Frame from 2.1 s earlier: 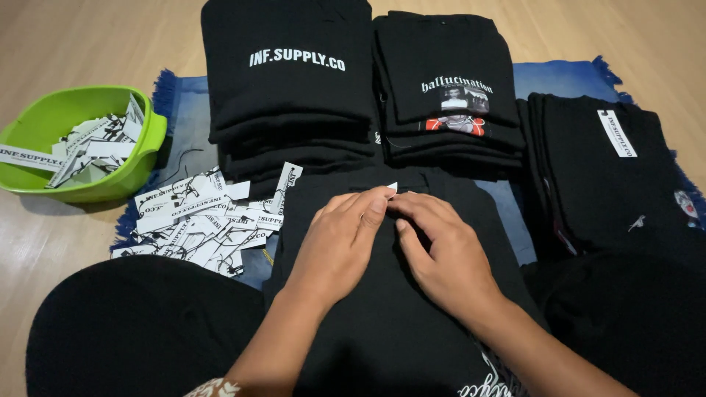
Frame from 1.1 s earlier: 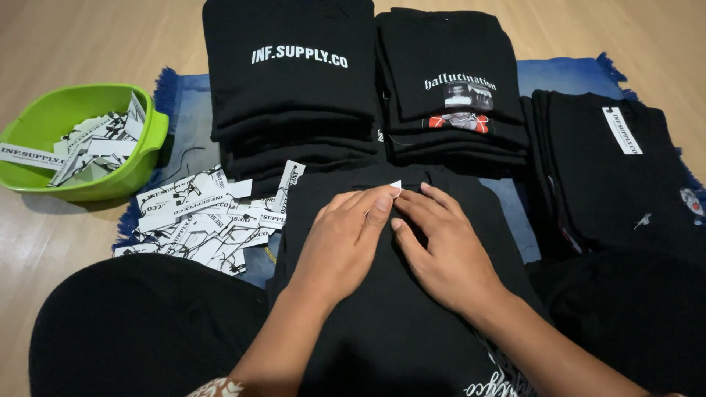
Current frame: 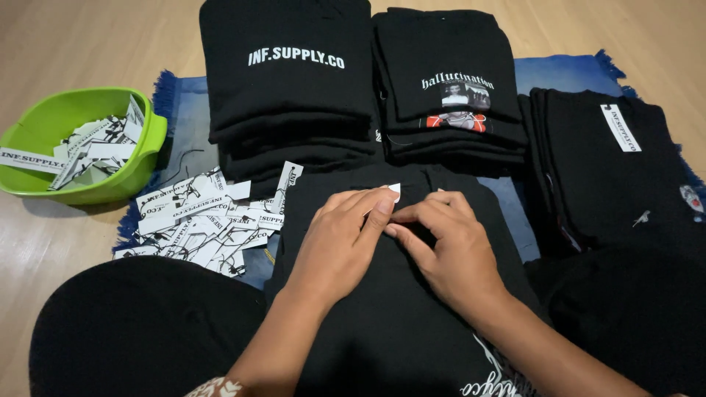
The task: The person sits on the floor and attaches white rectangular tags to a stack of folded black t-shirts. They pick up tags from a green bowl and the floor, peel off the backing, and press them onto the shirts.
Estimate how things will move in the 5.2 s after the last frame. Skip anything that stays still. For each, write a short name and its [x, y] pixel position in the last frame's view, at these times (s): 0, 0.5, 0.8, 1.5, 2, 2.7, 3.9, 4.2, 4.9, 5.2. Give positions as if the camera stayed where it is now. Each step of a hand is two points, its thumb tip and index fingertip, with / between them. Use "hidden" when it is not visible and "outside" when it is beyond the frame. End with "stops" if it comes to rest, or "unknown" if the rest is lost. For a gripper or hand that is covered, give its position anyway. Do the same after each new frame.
white INF.SUPPLY.CO hang tag: [394, 191] [393, 191] [393, 191] [393, 189] [394, 190] [392, 209] [396, 218] stops
left hand: [390, 198]/[394, 197] [388, 198]/[395, 194] [388, 200]/[393, 196] [389, 197]/[393, 198] [390, 198]/[394, 195] [412, 217]/[397, 201] [387, 155]/[383, 171] [392, 173]/[380, 171] [390, 173]/[390, 176] [394, 173]/[393, 175]
right hand: [396, 234]/[397, 223] [390, 233]/[405, 222] [387, 241]/[410, 238] [379, 240]/[397, 242] [385, 236]/[407, 247] [405, 235]/[421, 205] [419, 164]/[415, 166] [417, 178]/[411, 167] [420, 170]/[409, 169] [411, 174]/[408, 169]

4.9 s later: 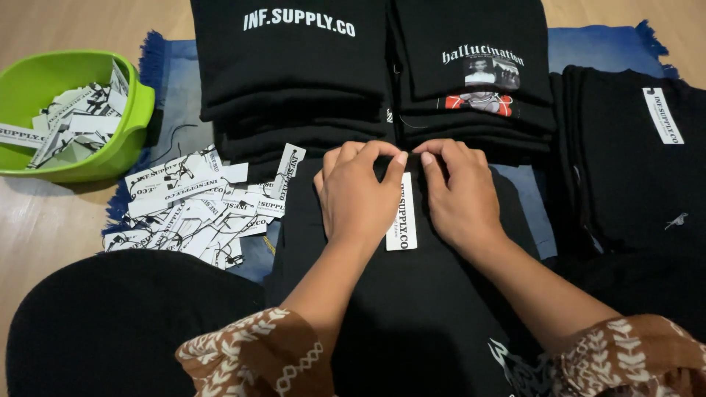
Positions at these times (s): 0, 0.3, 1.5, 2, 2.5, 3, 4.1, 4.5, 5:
left hand: [397, 161]/[396, 164] [401, 161]/[399, 163] [401, 162]/[401, 162] [399, 162]/[400, 159] [399, 160]/[400, 158] [398, 159]/[400, 157] [407, 158]/[398, 159] [380, 146]/[385, 148] [391, 163]/[388, 158]
right hand: [430, 158]/[417, 157] [419, 162]/[416, 157] [425, 157]/[429, 160] [426, 150]/[426, 155] [419, 154]/[422, 146] [417, 161]/[419, 149] [427, 149]/[431, 155] [461, 139]/[450, 147] [431, 191]/[415, 176]

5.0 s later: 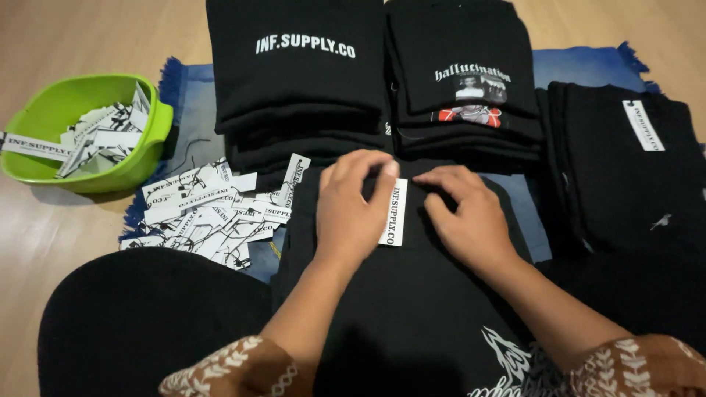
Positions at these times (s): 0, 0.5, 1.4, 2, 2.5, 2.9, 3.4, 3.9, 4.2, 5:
white INF.SUPPLY.CO hang tag: [396, 213] [391, 211] [392, 209] [395, 216] [398, 218] [400, 214] [389, 201] stops
left hand: [394, 169]/[392, 165] [422, 203]/[399, 180] [408, 223]/[394, 191] [432, 246]/[394, 184] [406, 256]/[397, 213] [399, 242]/[397, 206] [397, 215]/[391, 191] [401, 211]/[399, 188] stops
right hand: [433, 197]/[418, 183] [418, 212]/[412, 202] [428, 230]/[398, 202] [426, 243]/[405, 210] [433, 247]/[410, 214] [433, 248]/[405, 213] [416, 236]/[397, 199] [425, 231]/[401, 200] [402, 227]/[407, 220] [398, 223]/[410, 229]

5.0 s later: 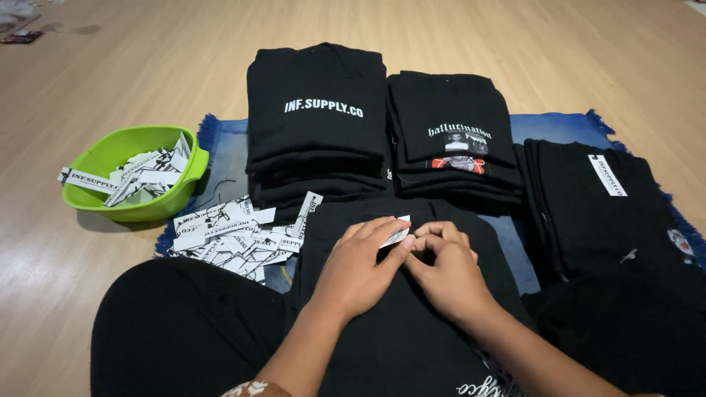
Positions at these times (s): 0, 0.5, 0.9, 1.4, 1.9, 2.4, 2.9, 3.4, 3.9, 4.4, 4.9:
left hand: [408, 239]/[406, 225] [407, 242]/[407, 227] [413, 243]/[407, 227] [415, 240]/[410, 250] [369, 208]/[368, 209] [366, 211]/[344, 214] [362, 239]/[324, 231] [370, 240]/[350, 225] [354, 211]/[331, 215] [346, 232]/[317, 243] [413, 233]/[366, 205]
right hand: [401, 254]/[413, 261] [400, 258]/[409, 258] [406, 257]/[432, 221] [430, 246]/[432, 223] [427, 241]/[433, 215] [430, 238]/[446, 213] [438, 254]/[465, 237] [436, 255]/[453, 229] [427, 239]/[459, 219] [453, 252]/[475, 242] [439, 252]/[435, 225]

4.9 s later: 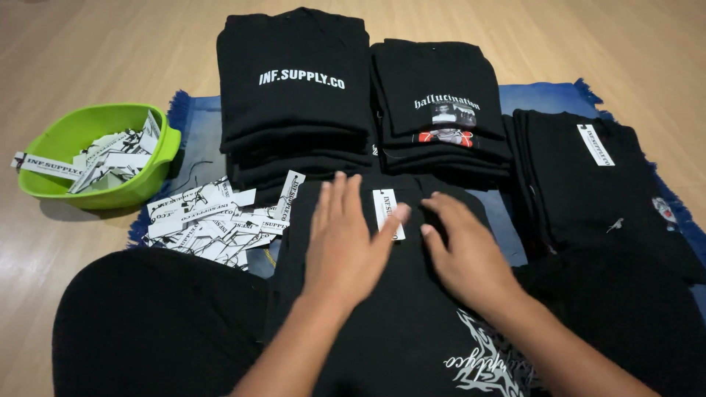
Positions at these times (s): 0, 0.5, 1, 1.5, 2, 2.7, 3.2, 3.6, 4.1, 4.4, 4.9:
white INF.SUPPLY.CO hang tag: [387, 212] [387, 212] [387, 190] [379, 188] [379, 193] [385, 192] stops
left hand: [403, 211]/[353, 182] [423, 255]/[390, 197] [379, 199]/[381, 195] [371, 192]/[374, 192] [374, 192]/[376, 192] [379, 197]/[382, 198] stops
right hand: [430, 230]/[425, 203] [432, 227]/[426, 205] [428, 236]/[411, 197] [415, 234]/[398, 195] [415, 237]/[398, 202] [389, 225]/[398, 219] [386, 220]/[395, 226] [380, 228]/[393, 226] [390, 224]/[403, 212] [389, 221]/[393, 220] [385, 225]/[402, 232]

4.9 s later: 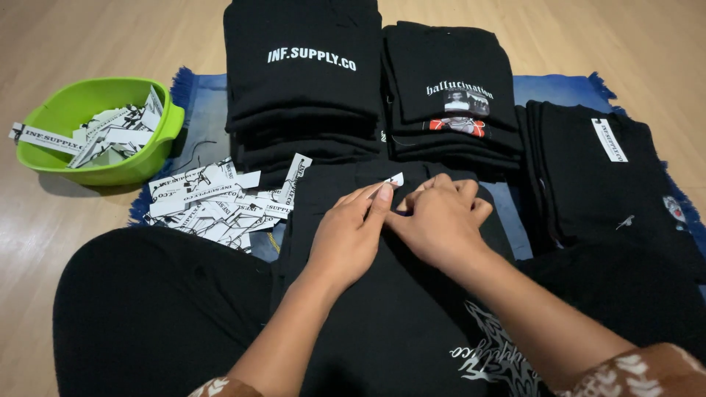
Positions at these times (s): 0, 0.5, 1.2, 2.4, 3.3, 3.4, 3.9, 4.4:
white INF.SUPPLY.CO hang tag: [394, 182] [396, 199] stops
left hand: [389, 185]/[389, 186] [382, 177]/[394, 193] [334, 201]/[318, 192] [317, 196]/[292, 203] [337, 211]/[328, 190] [335, 203]/[316, 190] [324, 203]/[298, 199] [334, 198]/[308, 193]
right hand: [390, 215]/[407, 223] [418, 222]/[430, 188] [433, 197]/[453, 192] [462, 212]/[483, 194] [459, 217]/[470, 208] [462, 222]/[474, 214] [459, 225]/[473, 209] [479, 210]/[487, 179]

